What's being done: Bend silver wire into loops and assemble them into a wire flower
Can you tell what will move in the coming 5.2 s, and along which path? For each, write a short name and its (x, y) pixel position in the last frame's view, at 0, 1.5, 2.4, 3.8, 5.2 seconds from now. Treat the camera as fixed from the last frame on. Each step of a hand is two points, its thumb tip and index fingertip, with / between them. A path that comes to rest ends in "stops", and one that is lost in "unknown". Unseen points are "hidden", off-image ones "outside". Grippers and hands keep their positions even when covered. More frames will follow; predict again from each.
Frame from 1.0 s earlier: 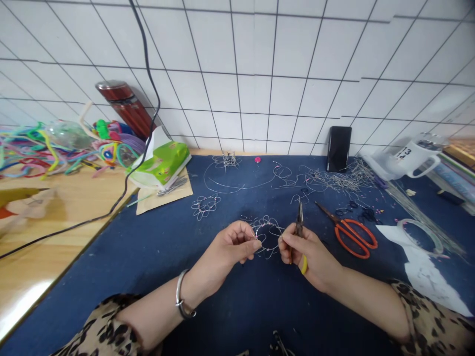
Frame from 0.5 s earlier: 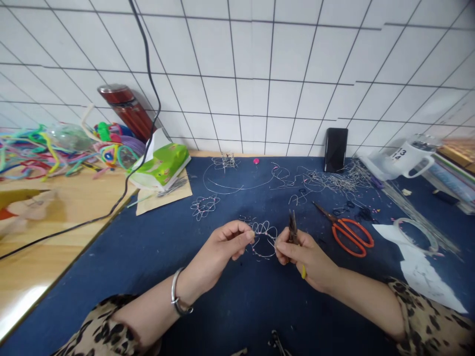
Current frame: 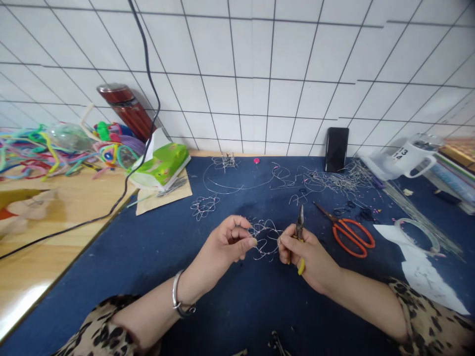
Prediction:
silver wire flower ring with loops: (266, 240) (269, 255) (267, 251) (270, 262) (269, 255)
yellow-handled pliers: (301, 235) (297, 233) (298, 234) (290, 246) (294, 238)
left hand: (257, 239)/(250, 227) (262, 249)/(261, 242) (258, 244)/(257, 237) (265, 258)/(266, 252) (261, 250)/(260, 243)
right hand: (284, 238)/(288, 245) (283, 235)/(280, 237) (285, 237)/(287, 242) (278, 272)/(272, 242) (279, 250)/(278, 238)

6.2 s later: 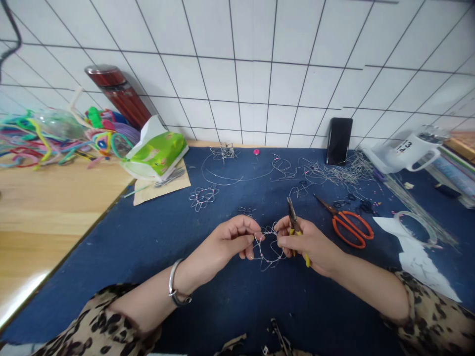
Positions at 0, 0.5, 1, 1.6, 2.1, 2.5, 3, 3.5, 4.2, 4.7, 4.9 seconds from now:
silver wire flower ring with loops: (270, 247) (269, 246) (268, 246) (269, 244) (269, 246) (269, 246) (269, 246) (269, 249) (266, 239) (240, 201) (237, 199)
yellow-handled pliers: (295, 227) (294, 227) (295, 226) (296, 226) (295, 226) (295, 227) (295, 227) (294, 228) (298, 225) (294, 225) (286, 233)
left hand: (255, 237)/(261, 232) (255, 237)/(259, 233) (254, 233)/(255, 230) (258, 238)/(258, 242) (261, 242)/(258, 240) (262, 242)/(259, 235) (261, 242)/(261, 232) (263, 245)/(263, 238) (258, 238)/(257, 230) (230, 208)/(228, 200) (225, 204)/(224, 196)
right hand: (280, 241)/(278, 229) (280, 241)/(279, 229) (279, 241)/(279, 229) (280, 238)/(280, 228) (280, 240)/(277, 226) (280, 242)/(275, 226) (281, 242)/(275, 226) (279, 242)/(274, 226) (284, 232)/(280, 224) (282, 238)/(282, 232) (281, 239)/(281, 229)

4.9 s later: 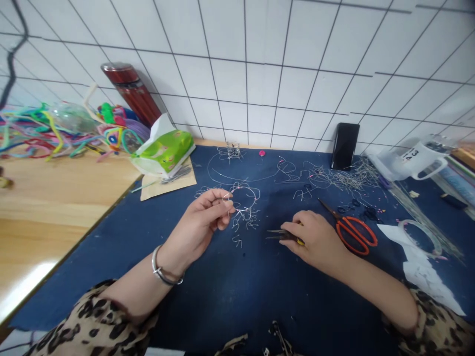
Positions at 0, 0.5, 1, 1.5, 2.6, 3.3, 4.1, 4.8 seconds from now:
silver wire flower ring with loops: (243, 200) (244, 200) (244, 200) (247, 205) (257, 225) (236, 194) (233, 191) (226, 188)
yellow-handled pliers: (289, 235) (283, 233) (285, 229) (289, 229) (292, 224) (284, 222) (261, 206) (254, 213)
left hand: (232, 204)/(231, 196) (235, 204)/(236, 198) (235, 202)/(235, 196) (238, 206)/(238, 200) (246, 221)/(250, 214) (224, 197)/(226, 191) (220, 193)/(222, 188) (215, 189)/(216, 185)
right hand: (285, 241)/(285, 232) (288, 236)/(288, 229) (296, 236)/(284, 225) (290, 233)/(292, 229) (288, 226)/(292, 225) (283, 228)/(291, 224) (261, 208)/(268, 206) (255, 217)/(265, 212)

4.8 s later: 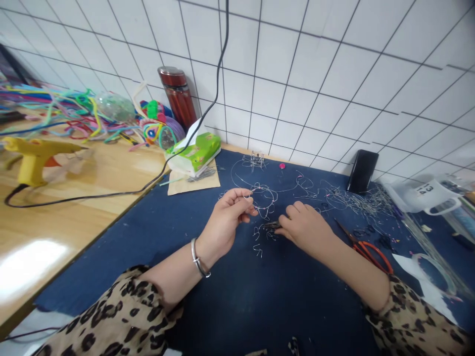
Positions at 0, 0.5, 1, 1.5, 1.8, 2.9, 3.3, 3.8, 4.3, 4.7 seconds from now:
silver wire flower ring with loops: (262, 199) (264, 201) (264, 202) (271, 210) (278, 220) (282, 225) (282, 226) (284, 232) (289, 243) (285, 233)
yellow-handled pliers: (278, 225) (277, 223) (275, 225) (302, 234) (316, 236) (318, 240) (306, 251) (313, 241) (315, 234) (317, 231)
small bent silver wire piece: hidden hidden hidden (281, 233) (295, 233) (296, 237) (286, 252) (291, 239) (293, 232) (295, 229)
left hand: (253, 198)/(252, 194) (254, 200)/(253, 196) (254, 200)/(254, 197) (262, 210)/(262, 204) (269, 220)/(270, 214) (273, 222)/(273, 218) (274, 223)/(273, 219) (276, 228)/(277, 224) (280, 237)/(280, 233) (276, 230)/(275, 226)
right hand: (279, 230)/(289, 226) (279, 227)/(287, 222) (279, 227)/(286, 225) (305, 240)/(314, 238) (317, 243)/(325, 242) (318, 246)/(324, 245) (308, 258)/(317, 257) (312, 248)/(318, 246) (316, 239)/(321, 229) (316, 238)/(322, 233)

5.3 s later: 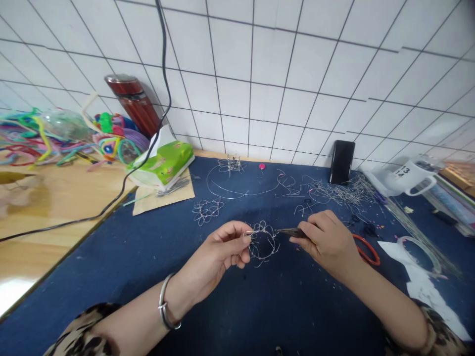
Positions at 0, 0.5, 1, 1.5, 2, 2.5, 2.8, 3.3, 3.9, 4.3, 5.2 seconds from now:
silver wire flower ring with loops: (263, 243) (264, 247) (255, 237) (249, 230) (261, 248) (257, 248) (258, 254) (262, 252) (264, 254) (265, 256) (266, 252)
yellow-handled pliers: (298, 232) (298, 234) (295, 237) (287, 249) (311, 242) stops
small bent silver wire piece: (276, 233) (276, 233) (277, 282) stops
left hand: (251, 239)/(252, 233) (252, 239)/(255, 236) (243, 230)/(246, 227) (237, 224)/(240, 220) (249, 237)/(252, 235) (247, 234)/(249, 234) (250, 238)/(251, 239) (253, 240)/(252, 239) (252, 239)/(251, 243) (254, 251)/(253, 252) (256, 243)/(255, 241)
right hand: (295, 240)/(303, 233) (294, 241)/(302, 235) (289, 245)/(300, 241) (287, 260)/(295, 248) (278, 250)/(275, 243) (270, 243)/(276, 249) (269, 250)/(276, 253) (271, 251)/(280, 259) (278, 252)/(287, 260) (278, 254)/(289, 264) (280, 250)/(290, 260)

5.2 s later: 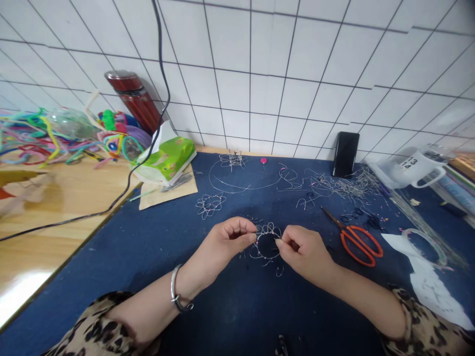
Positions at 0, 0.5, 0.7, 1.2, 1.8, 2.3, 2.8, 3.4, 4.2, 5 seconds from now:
silver wire flower ring with loops: (268, 243) (268, 242) (267, 244) (266, 247) (262, 249) (262, 250) (263, 253) (268, 259) (250, 228) (258, 236)
small bent silver wire piece: (280, 271) (280, 271) (280, 271) (280, 271) (280, 271) (280, 271) (280, 271) (280, 271) (279, 274) (276, 236)
left hand: (258, 234)/(257, 233) (257, 238)/(254, 235) (257, 239)/(256, 236) (253, 243)/(257, 240) (252, 243)/(253, 244) (253, 245)/(257, 241) (254, 246)/(260, 239) (255, 251)/(262, 250) (242, 224)/(251, 213) (246, 231)/(256, 217)
right hand: (282, 242)/(291, 251) (281, 238)/(289, 247) (280, 241)/(289, 251) (278, 246)/(288, 254) (274, 250)/(282, 254) (274, 252)/(272, 245) (275, 256)/(277, 252) (276, 242)/(277, 245) (283, 278)/(285, 277) (283, 239)/(283, 245)

